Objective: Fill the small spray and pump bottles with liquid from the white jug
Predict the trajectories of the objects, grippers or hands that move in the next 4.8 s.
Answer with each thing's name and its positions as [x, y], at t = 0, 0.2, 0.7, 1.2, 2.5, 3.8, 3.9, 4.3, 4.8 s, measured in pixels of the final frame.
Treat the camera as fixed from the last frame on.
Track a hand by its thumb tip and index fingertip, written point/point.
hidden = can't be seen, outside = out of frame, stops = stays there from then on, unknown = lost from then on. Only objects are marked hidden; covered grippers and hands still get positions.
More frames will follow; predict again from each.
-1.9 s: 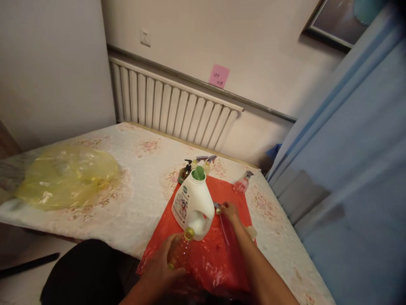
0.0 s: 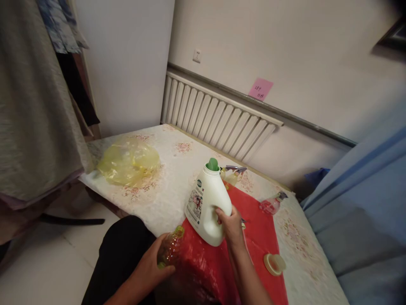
white detergent jug: [208, 204] [216, 204] [243, 225] [265, 252] [259, 257] [255, 256] [255, 256] [255, 253] [255, 252]
clear yellow spray bottle: [170, 247] [170, 247] [175, 246] [204, 235] [213, 220] [212, 225] stops
left hand: [173, 266]/[173, 234] [173, 264]/[173, 233] [178, 264]/[177, 234] [203, 254]/[205, 224] [209, 232]/[215, 210] [206, 236]/[215, 213] stops
right hand: [217, 209]/[220, 209] [226, 209]/[228, 209] [255, 230]/[258, 233] [280, 255]/[283, 262] [270, 262]/[280, 268] [263, 256]/[261, 238] [263, 256]/[260, 238] [263, 254]/[260, 236] [264, 252]/[260, 235]

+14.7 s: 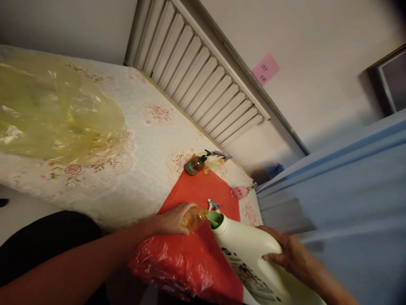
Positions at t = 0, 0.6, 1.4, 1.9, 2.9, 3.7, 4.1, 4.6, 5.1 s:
white detergent jug: [252, 255] [253, 256] [253, 256] [253, 256] [253, 256] [253, 256] [251, 257] [251, 252] [233, 211]
right hand: [262, 254]/[253, 232] [261, 254]/[252, 232] [262, 254]/[253, 233] [262, 253]/[254, 233] [263, 254]/[254, 233] [263, 253]/[253, 230] [260, 254]/[251, 230] [262, 248]/[256, 227] [248, 217]/[252, 204]

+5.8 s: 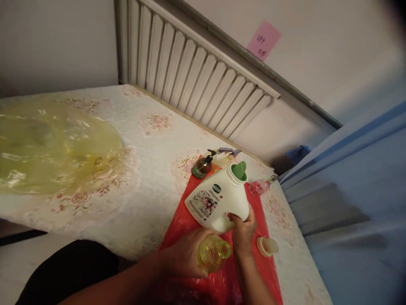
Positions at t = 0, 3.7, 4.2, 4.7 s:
left hand: [211, 277]/[219, 234] [214, 272]/[217, 232] [195, 246]/[202, 233] [191, 233]/[190, 237]

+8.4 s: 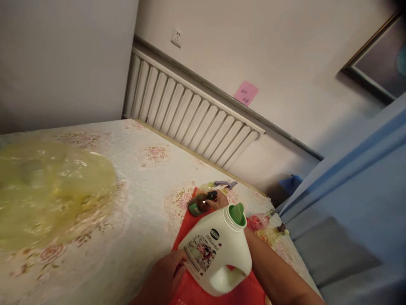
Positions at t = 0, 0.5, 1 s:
left hand: [183, 265]/[188, 267] [185, 266]/[190, 268] [197, 304]/[204, 294]

